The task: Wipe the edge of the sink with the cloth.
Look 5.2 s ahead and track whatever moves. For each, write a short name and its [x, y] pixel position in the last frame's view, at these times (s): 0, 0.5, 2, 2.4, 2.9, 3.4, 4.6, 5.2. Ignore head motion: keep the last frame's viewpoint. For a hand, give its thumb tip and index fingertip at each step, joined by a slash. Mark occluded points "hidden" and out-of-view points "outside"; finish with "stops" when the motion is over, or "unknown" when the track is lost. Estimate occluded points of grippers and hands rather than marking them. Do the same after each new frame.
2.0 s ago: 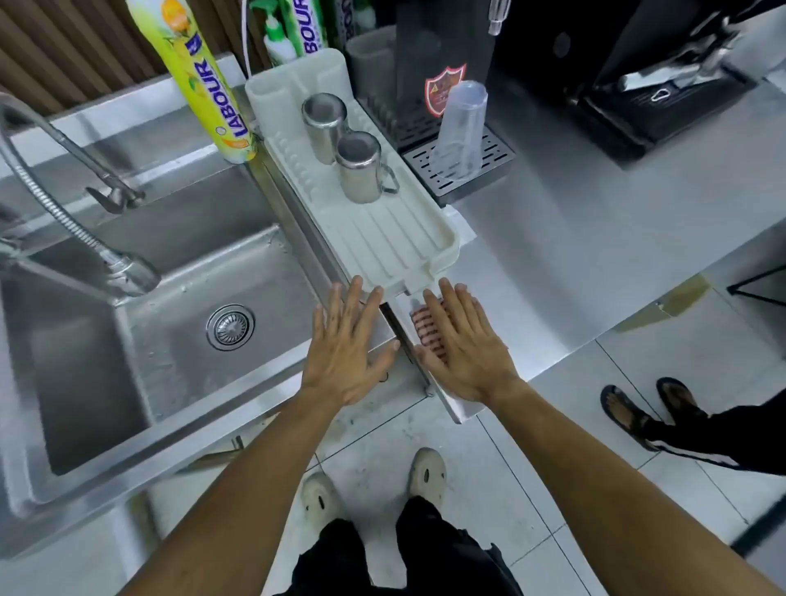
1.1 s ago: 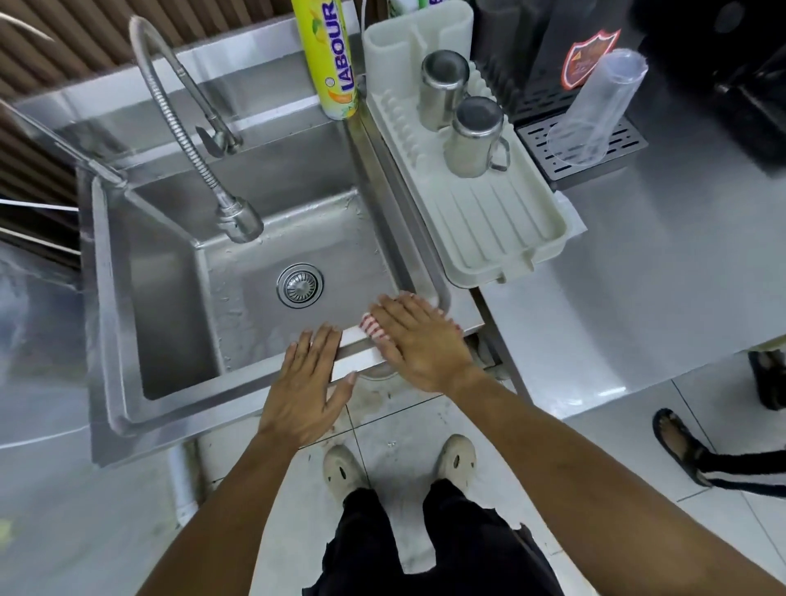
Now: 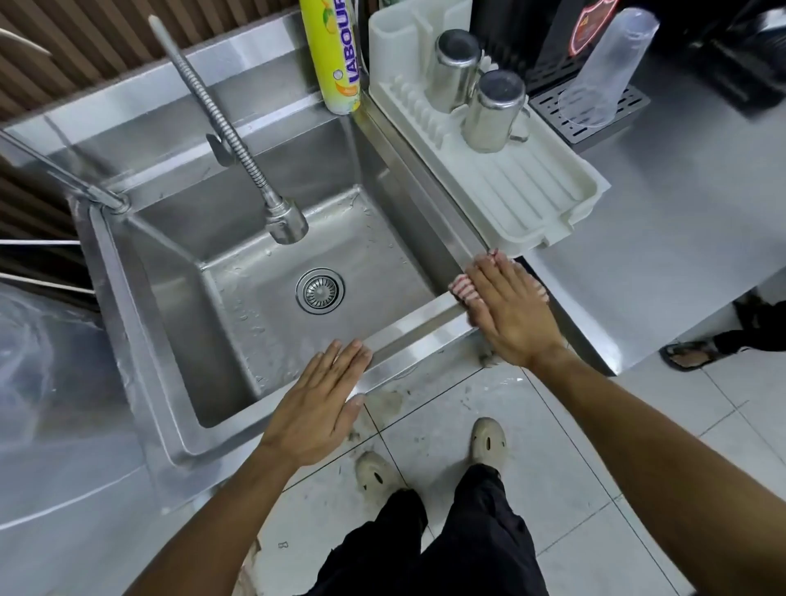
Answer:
red and white checked cloth: [489, 284] [484, 289] [475, 294] [498, 286] [450, 313] [439, 314] [463, 298] [382, 356]
left hand: [358, 394]/[361, 353] [358, 389]/[364, 351] [336, 379]/[338, 349] [337, 379]/[336, 354] [347, 388]/[353, 348] [351, 403]/[361, 359] [332, 405]/[353, 367] [324, 409]/[336, 366]
right hand: [476, 297]/[478, 261] [459, 301]/[471, 271] [453, 303]/[460, 271] [492, 305]/[486, 273] [439, 334]/[427, 302] [423, 336]/[418, 304] [441, 305]/[456, 275] [357, 381]/[362, 345]

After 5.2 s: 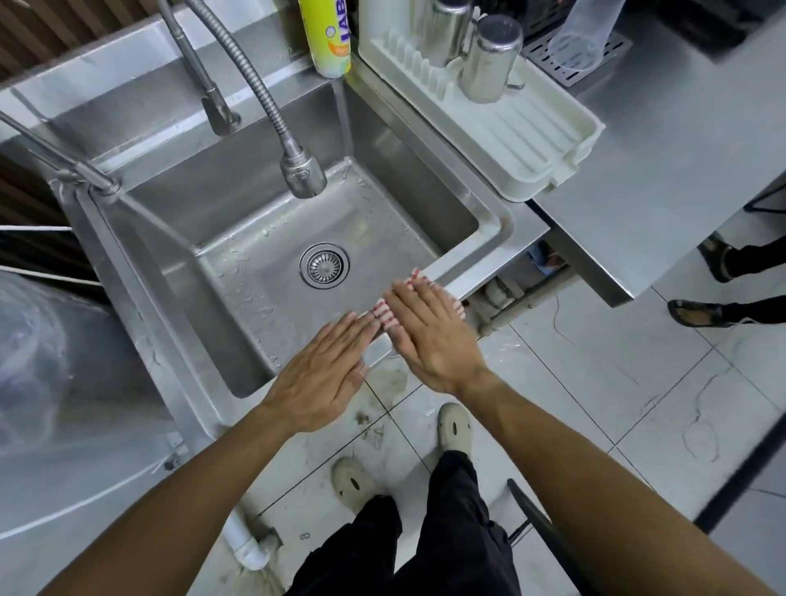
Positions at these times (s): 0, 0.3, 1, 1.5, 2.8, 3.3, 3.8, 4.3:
red and white checked cloth: [413, 304] [500, 230] [438, 280] [446, 269] [450, 269] [445, 269] [414, 287] [333, 356]
left hand: [362, 362]/[368, 319] [360, 361]/[368, 321] [355, 361]/[362, 322] [340, 379]/[348, 336] [308, 404]/[313, 360] [269, 397]/[265, 358] [222, 383]/[226, 343] [210, 384]/[208, 343]
right hand: [393, 330]/[390, 297] [481, 237]/[488, 209] [426, 297]/[418, 268] [433, 286]/[426, 257] [425, 275]/[436, 250] [423, 277]/[435, 253] [392, 300]/[399, 272] [313, 374]/[314, 340]

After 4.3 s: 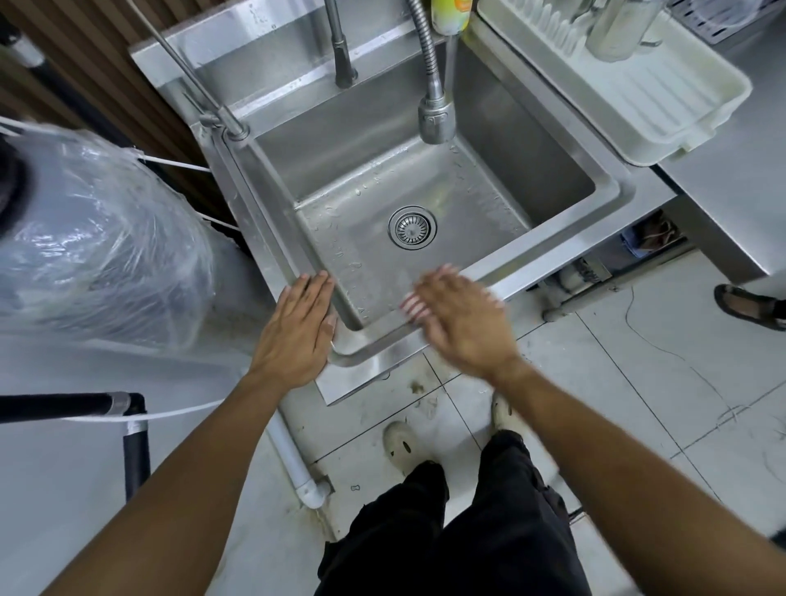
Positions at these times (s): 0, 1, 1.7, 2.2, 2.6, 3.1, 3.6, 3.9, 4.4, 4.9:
red and white checked cloth: [442, 301] [403, 321] [354, 355] [303, 283] [311, 308] [299, 285] [258, 209] [268, 227] [245, 181] [235, 162]
left hand: [329, 315]/[326, 278] [318, 316]/[317, 277] [341, 329]/[341, 298] [314, 283]/[303, 248] [327, 313]/[307, 278] [315, 291]/[297, 255] [271, 209]/[254, 180] [281, 231]/[262, 198] [256, 182]/[239, 157] [248, 160]/[229, 139]
right hand: [425, 315]/[422, 285] [372, 330]/[391, 295] [412, 311]/[416, 289] [386, 323]/[402, 289] [393, 320]/[401, 297] [346, 331]/[364, 325] [332, 338]/[321, 291] [321, 324]/[313, 285] [306, 328]/[304, 283] [293, 291]/[294, 252]

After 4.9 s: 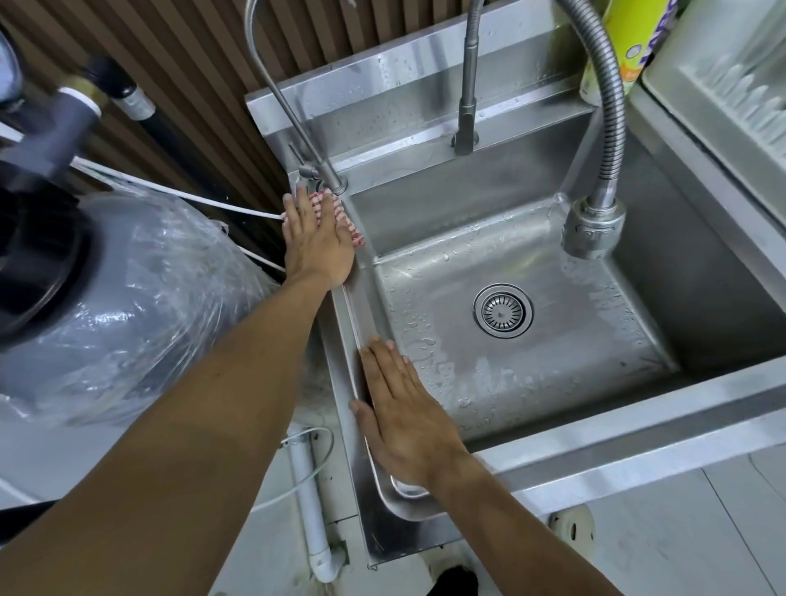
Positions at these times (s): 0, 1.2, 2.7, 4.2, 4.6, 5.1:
red and white checked cloth: [325, 220] [324, 224] [322, 214] [322, 217] [315, 191] [326, 225]
left hand: [339, 221]/[324, 194] [339, 229]/[317, 202] [336, 214]/[311, 188] [336, 218]/[315, 191] [326, 190]/[299, 168] [352, 235]/[323, 202]
right hand: [358, 398]/[368, 345] [368, 359]/[377, 324] [345, 374]/[333, 319] [345, 362]/[349, 309] [343, 365]/[349, 309] [352, 352]/[359, 305]

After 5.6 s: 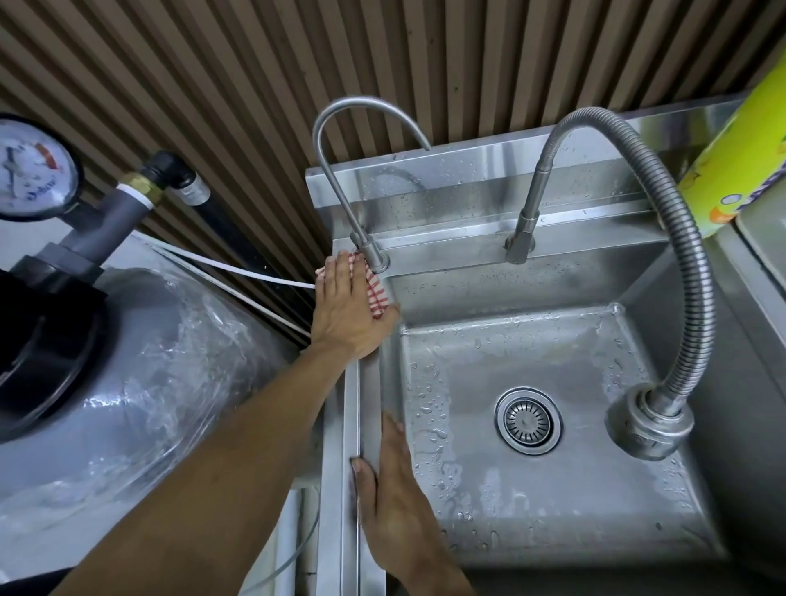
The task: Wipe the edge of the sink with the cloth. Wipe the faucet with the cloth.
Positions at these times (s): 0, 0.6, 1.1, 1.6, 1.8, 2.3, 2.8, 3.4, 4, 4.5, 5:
red and white checked cloth: [356, 285] [358, 304] [354, 311] [369, 309] [377, 314] [356, 315] [383, 286] [416, 248] [417, 248] [409, 247] [420, 246]
left hand: [394, 302]/[356, 256] [389, 321]/[363, 275] [374, 324]/[363, 278] [418, 331]/[385, 278] [377, 303]/[369, 270] [357, 356]/[325, 319] [355, 350]/[329, 314] [367, 301]/[358, 282] [374, 290]/[360, 256] [371, 288]/[368, 264] [369, 285]/[361, 259]
right hand: [359, 461]/[384, 411] [358, 462]/[384, 410] [358, 461]/[383, 411] [359, 458]/[386, 412] [357, 463]/[385, 421] [356, 305]/[354, 287] [366, 301]/[373, 268] [390, 274]/[384, 244] [388, 276]/[403, 239] [383, 267]/[384, 234] [397, 263]/[402, 229]

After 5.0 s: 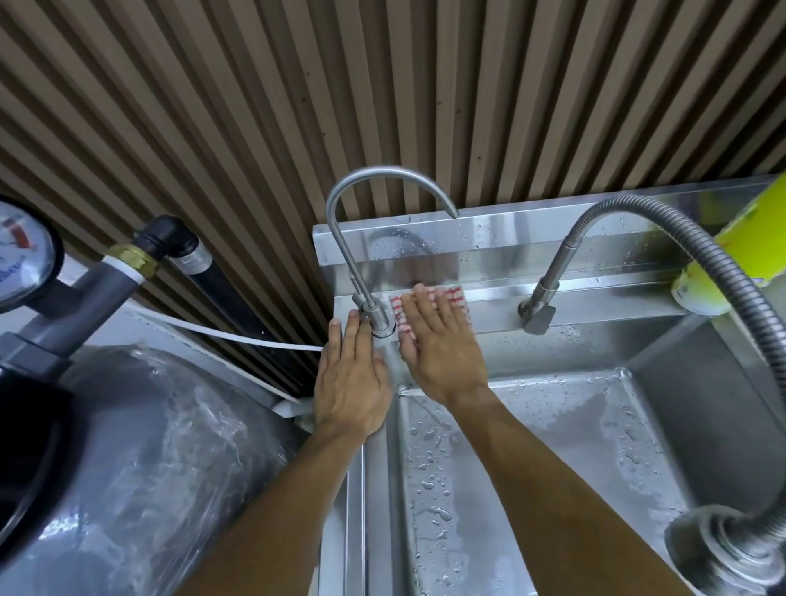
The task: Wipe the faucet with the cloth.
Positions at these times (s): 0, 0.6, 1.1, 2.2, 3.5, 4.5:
red and white checked cloth: [431, 311] [418, 243] [433, 241] [428, 303] [468, 244] [411, 305]
thin gooseneck faucet: [336, 235] [336, 235] [336, 235] [339, 242] [318, 226] [319, 223]
left hand: [377, 353]/[365, 320] [363, 345]/[361, 311] [366, 346]/[367, 314] [373, 331]/[355, 287] [374, 336]/[330, 312] [356, 343]/[324, 300]
right hand: [407, 330]/[411, 291] [394, 271]/[390, 221] [411, 275]/[405, 228] [404, 337]/[386, 301] [443, 261]/[458, 213] [393, 329]/[388, 306]

